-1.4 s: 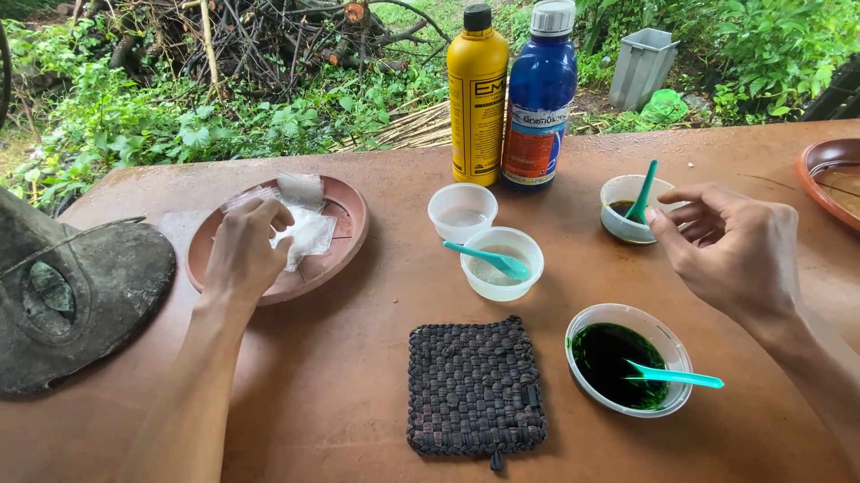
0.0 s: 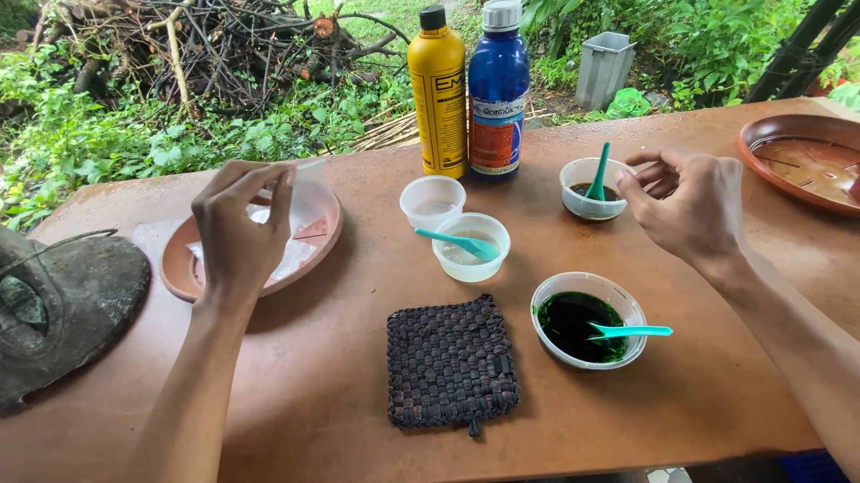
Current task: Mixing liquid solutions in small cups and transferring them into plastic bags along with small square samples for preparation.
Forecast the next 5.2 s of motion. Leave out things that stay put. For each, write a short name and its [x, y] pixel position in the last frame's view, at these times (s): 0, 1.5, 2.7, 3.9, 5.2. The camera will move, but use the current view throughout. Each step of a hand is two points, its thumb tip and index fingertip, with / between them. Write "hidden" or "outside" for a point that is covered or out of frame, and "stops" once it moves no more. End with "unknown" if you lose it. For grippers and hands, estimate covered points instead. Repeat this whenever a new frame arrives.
small clear plastic zip bag: [301, 195] [485, 301] [502, 276] [496, 289] [482, 271]
left hand: [289, 174]/[290, 166] [505, 280]/[503, 209] [507, 283]/[479, 176] [503, 303]/[447, 181] [473, 272]/[444, 181]
right hand: [622, 176]/[624, 168] [529, 276]/[510, 272] [514, 298]/[516, 293] [496, 308]/[525, 314] [495, 262]/[521, 281]

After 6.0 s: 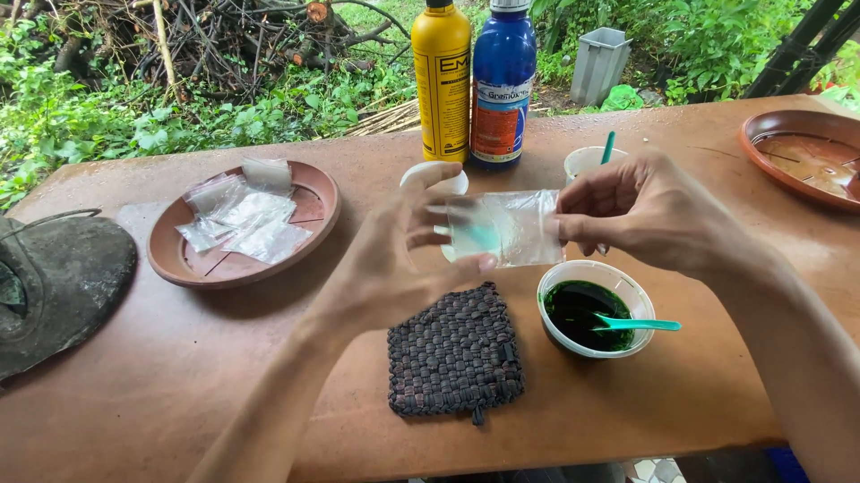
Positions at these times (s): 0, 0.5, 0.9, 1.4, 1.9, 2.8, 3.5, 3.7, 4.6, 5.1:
small clear plastic zip bag: [505, 229] [505, 238] [505, 248] [498, 300] [480, 305] [474, 294] [479, 291] [478, 288] [485, 283] [489, 280]
left hand: [492, 268]/[464, 166] [478, 256]/[450, 160] [475, 247]/[470, 188] [509, 265]/[510, 251] [481, 212]/[521, 215] [455, 200]/[524, 268] [456, 205]/[516, 251] [445, 196]/[518, 251] [471, 216]/[520, 259] [480, 223]/[510, 274]
right hand: [547, 234]/[548, 234] [550, 239]/[542, 236] [547, 246]/[541, 247] [525, 262]/[509, 258] [514, 274]/[500, 268] [498, 303]/[486, 279] [500, 299]/[495, 291] [508, 292]/[499, 277] [503, 297]/[506, 285] [498, 311]/[493, 300]

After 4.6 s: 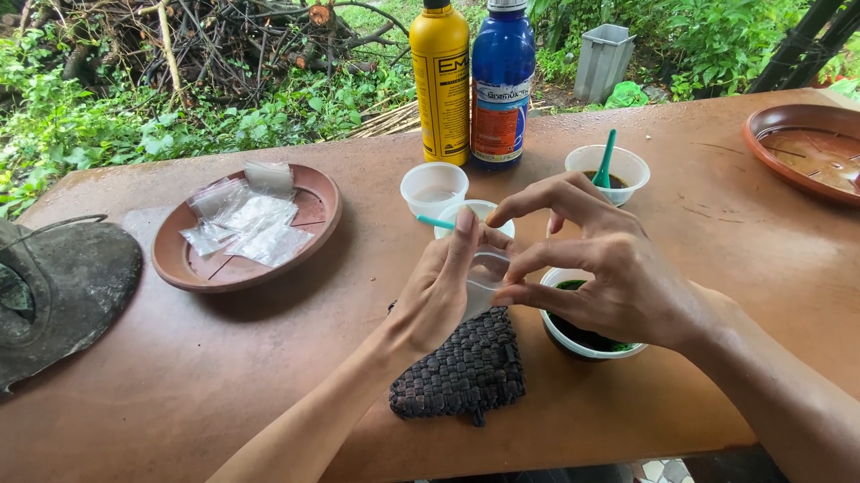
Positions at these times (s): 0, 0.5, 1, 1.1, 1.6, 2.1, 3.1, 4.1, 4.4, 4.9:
left hand: [465, 217]/[517, 260] [474, 224]/[507, 274] [499, 240]/[482, 275] [502, 242]/[466, 275] [510, 246]/[459, 279] [472, 223]/[516, 250] [469, 216]/[518, 262] [479, 217]/[538, 262] [476, 217]/[526, 263] [479, 219]/[512, 284]
right hand: [499, 298]/[502, 286] [494, 312]/[489, 301] [491, 308]/[489, 302] [490, 308]/[488, 297] [496, 308]/[494, 291] [500, 285]/[502, 262] [514, 270]/[511, 256] [512, 294]/[509, 293] [506, 295]/[509, 292] [504, 311]/[495, 305]

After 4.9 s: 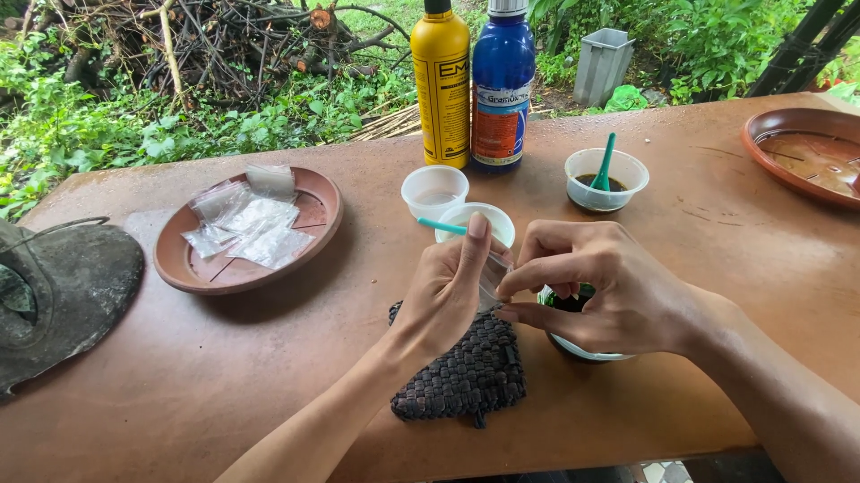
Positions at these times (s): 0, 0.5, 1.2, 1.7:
small clear plastic zip bag: [490, 283] [491, 289] [488, 292] [489, 310]
left hand: [480, 222]/[512, 286] [488, 234]/[511, 283] [458, 224]/[514, 290] [466, 234]/[520, 319]
right hand: [504, 313]/[496, 306] [505, 313]/[502, 313] [513, 319]/[500, 295] [566, 253]/[562, 234]

